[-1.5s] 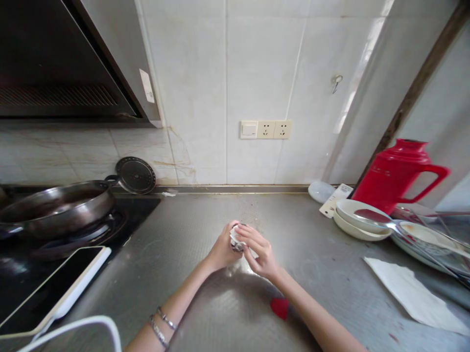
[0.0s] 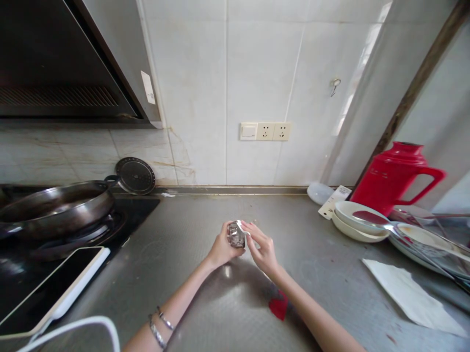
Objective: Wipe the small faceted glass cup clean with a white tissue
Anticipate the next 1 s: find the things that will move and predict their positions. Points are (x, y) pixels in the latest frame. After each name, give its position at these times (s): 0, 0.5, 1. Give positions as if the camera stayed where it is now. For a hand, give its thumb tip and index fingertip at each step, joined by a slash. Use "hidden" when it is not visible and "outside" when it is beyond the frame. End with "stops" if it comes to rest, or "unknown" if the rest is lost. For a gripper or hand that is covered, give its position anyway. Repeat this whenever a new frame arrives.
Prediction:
crumpled white tissue: (242, 228) (236, 232) (232, 237)
right hand: (248, 237)/(239, 227) (243, 243)/(234, 235) (240, 250)/(228, 240)

